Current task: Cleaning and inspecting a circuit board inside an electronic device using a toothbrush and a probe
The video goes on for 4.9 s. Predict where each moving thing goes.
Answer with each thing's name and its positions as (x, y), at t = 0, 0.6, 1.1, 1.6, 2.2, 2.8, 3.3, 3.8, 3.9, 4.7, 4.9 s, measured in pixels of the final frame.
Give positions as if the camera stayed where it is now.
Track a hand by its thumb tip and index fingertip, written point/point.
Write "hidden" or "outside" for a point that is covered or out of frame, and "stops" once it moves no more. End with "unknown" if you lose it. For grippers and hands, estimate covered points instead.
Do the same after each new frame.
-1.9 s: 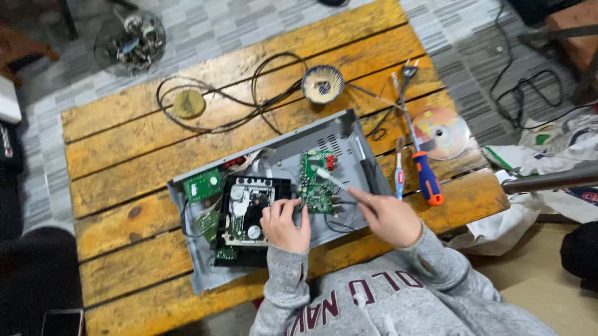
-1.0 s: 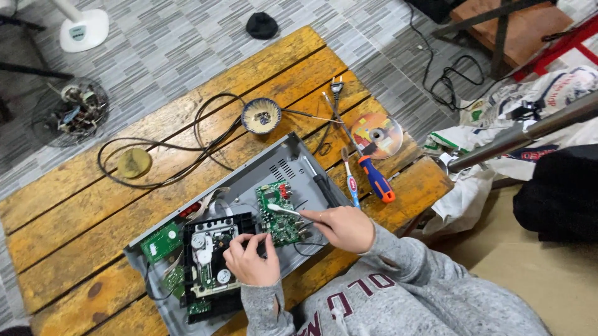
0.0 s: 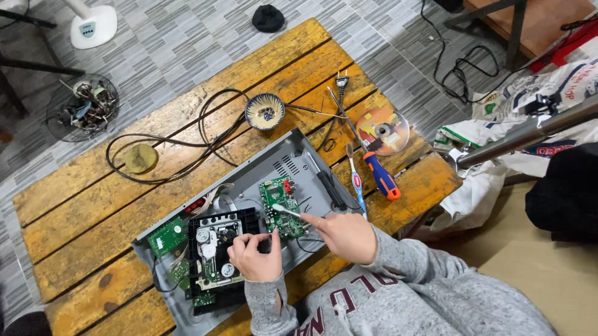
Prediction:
white and pale pink toothbrush: (305, 217) (311, 217) (308, 209) (307, 199) (310, 204) (306, 213) (307, 208) (307, 209) (305, 200) (306, 202) (304, 211)
right hand: (316, 231)/(302, 214) (324, 228)/(308, 213) (320, 220)/(306, 208) (320, 209)/(306, 195) (326, 212)/(309, 201) (319, 222)/(303, 209) (323, 216)/(306, 204) (323, 218)/(306, 206) (318, 210)/(304, 197) (320, 212)/(305, 200) (319, 220)/(301, 208)

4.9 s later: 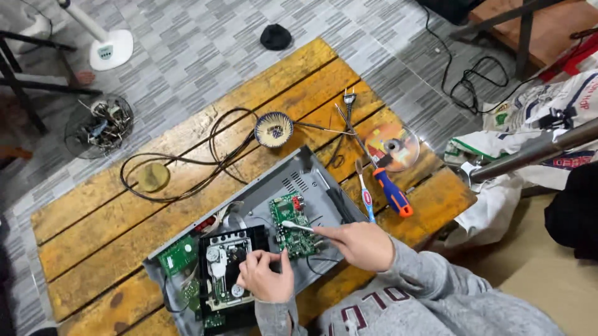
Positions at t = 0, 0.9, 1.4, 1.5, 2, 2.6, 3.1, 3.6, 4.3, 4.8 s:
white and pale pink toothbrush: (316, 231) (314, 232) (312, 228) (311, 230) (310, 233) (304, 217) (299, 224) (326, 217) (339, 219) (340, 224)
left hand: (284, 250)/(280, 263) (285, 252)/(281, 264) (284, 251)/(279, 264) (284, 251)/(278, 263) (287, 253)/(281, 261) (290, 255)/(283, 263) (290, 255)/(283, 264) (287, 253)/(284, 265) (289, 254)/(286, 266) (296, 263)/(290, 266)
right hand: (331, 241)/(313, 227) (328, 243)/(313, 229) (325, 239)/(309, 225) (326, 241)/(309, 227) (333, 244)/(311, 232) (322, 230)/(305, 218) (317, 237)/(299, 224) (345, 237)/(328, 213) (359, 239)/(343, 217) (362, 244)/(346, 222)

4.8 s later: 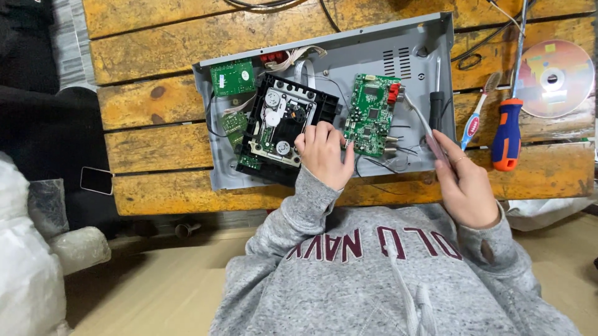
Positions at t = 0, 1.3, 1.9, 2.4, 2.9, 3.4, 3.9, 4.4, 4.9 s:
white and pale pink toothbrush: (428, 130) (430, 136) (431, 142) (411, 138) (417, 138) (420, 138) (429, 137) (438, 132) (418, 116)
green circuit board with red jacks: (372, 116) (376, 114) (369, 103) (368, 106) (379, 105) (378, 101) (384, 104) (375, 102) (371, 101)
left hand: (350, 144)/(341, 144) (338, 130)/(333, 127) (365, 133)/(351, 135) (370, 144)/(354, 99) (390, 145)/(371, 92) (396, 133)/(370, 87) (389, 138)/(377, 91) (354, 134)/(375, 98) (368, 115)/(367, 96)
right hand: (439, 163)/(436, 132) (443, 165)/(437, 133) (436, 160)/(430, 125) (424, 162)/(414, 133) (428, 161)/(418, 130) (429, 163)/(420, 132) (439, 160)/(426, 129) (449, 157)/(440, 126) (421, 139)/(415, 108)

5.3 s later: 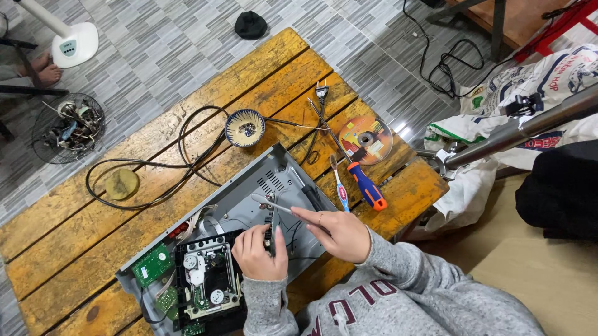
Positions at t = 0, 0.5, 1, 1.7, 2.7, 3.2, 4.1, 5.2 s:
left hand: (277, 229)/(270, 226) (261, 231)/(270, 229) (262, 232)/(266, 233) (261, 230)/(266, 232) (275, 228)/(274, 231) (262, 231)/(262, 236) stops
right hand: (309, 227)/(292, 210) (312, 226)/(295, 206) (314, 229)/(294, 213) (314, 234)/(293, 218) (311, 225)/(293, 209) (317, 235)/(297, 220) (319, 224)/(304, 207) (310, 233)/(295, 215)

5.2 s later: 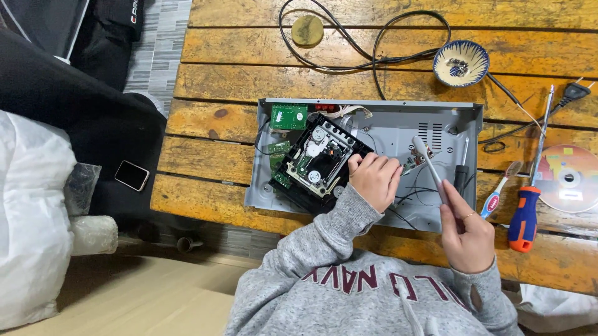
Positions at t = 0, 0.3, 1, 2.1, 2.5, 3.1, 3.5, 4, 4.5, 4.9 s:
white and pale pink toothbrush: (436, 177) (446, 172) (439, 177) (443, 183) (442, 180) (434, 183) (435, 186) (439, 188) (435, 196) (434, 191)
green circuit board with red jacks: (406, 165) (408, 165) (406, 167) (408, 169) (394, 171) (393, 174) (404, 179) (401, 178) (407, 184) (406, 185)
left hand: (398, 167)/(396, 170) (397, 167)/(395, 171) (397, 167)/(396, 172) (408, 173)/(398, 173) (379, 182)/(381, 173) (378, 180)/(366, 183) (386, 183)/(374, 185) (381, 187)/(379, 185) (387, 194)/(384, 194) (389, 196)/(384, 196)
right hand: (445, 207)/(447, 181) (455, 205)/(459, 180) (450, 210)/(450, 184) (452, 213)/(451, 189) (449, 209)/(449, 185) (440, 210)/(440, 187) (443, 214)/(442, 190) (445, 216)/(449, 191) (440, 220)/(441, 194) (441, 219)/(444, 195)

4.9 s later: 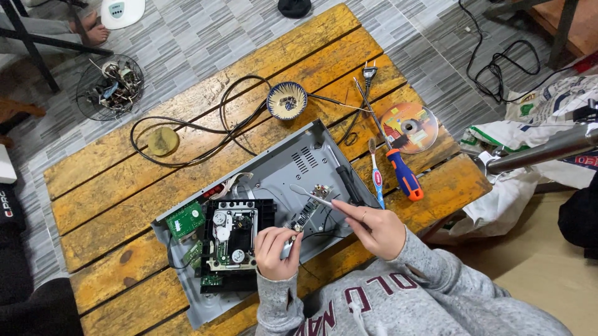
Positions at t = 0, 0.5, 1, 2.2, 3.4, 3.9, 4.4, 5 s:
white and pale pink toothbrush: (329, 203) (333, 199) (333, 199) (335, 197) (330, 210) (331, 213) (329, 218) (340, 213)
right hand: (349, 220)/(336, 202) (352, 216)/(339, 196) (352, 217)/(339, 198) (352, 214)/(338, 196) (346, 225)/(330, 209) (350, 229)/(334, 213) (351, 232)/(334, 218) (360, 227)/(342, 214)

